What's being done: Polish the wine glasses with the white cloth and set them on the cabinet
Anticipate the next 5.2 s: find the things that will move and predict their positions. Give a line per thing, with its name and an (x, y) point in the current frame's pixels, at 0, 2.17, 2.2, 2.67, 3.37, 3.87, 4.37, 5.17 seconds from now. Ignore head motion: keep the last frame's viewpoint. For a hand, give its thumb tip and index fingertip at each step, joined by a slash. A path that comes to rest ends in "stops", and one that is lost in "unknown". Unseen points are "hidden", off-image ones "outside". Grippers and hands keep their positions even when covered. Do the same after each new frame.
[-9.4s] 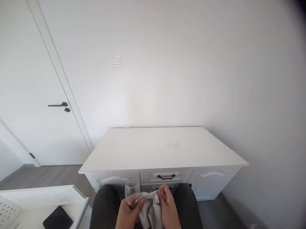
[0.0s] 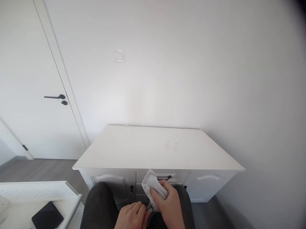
white cloth: (153, 187) (166, 189) (165, 188) (156, 192) (149, 200) (151, 187) (153, 188) (149, 214)
clear wine glass: (152, 202) (143, 192) (142, 189) (146, 188) (150, 184) (151, 193) (158, 187) (148, 206)
left hand: (146, 206)/(145, 218) (135, 197)/(132, 215) (135, 197)/(132, 215) (144, 197)/(143, 214) (152, 198)/(150, 206) (150, 203)/(150, 217) (151, 205)/(153, 207) (151, 207)/(155, 192)
right hand: (152, 187)/(154, 187) (171, 183)/(157, 184) (173, 181)/(157, 180) (149, 198)/(148, 185) (154, 201)/(156, 191) (157, 190)/(155, 183) (151, 193)/(152, 186) (141, 222)/(142, 208)

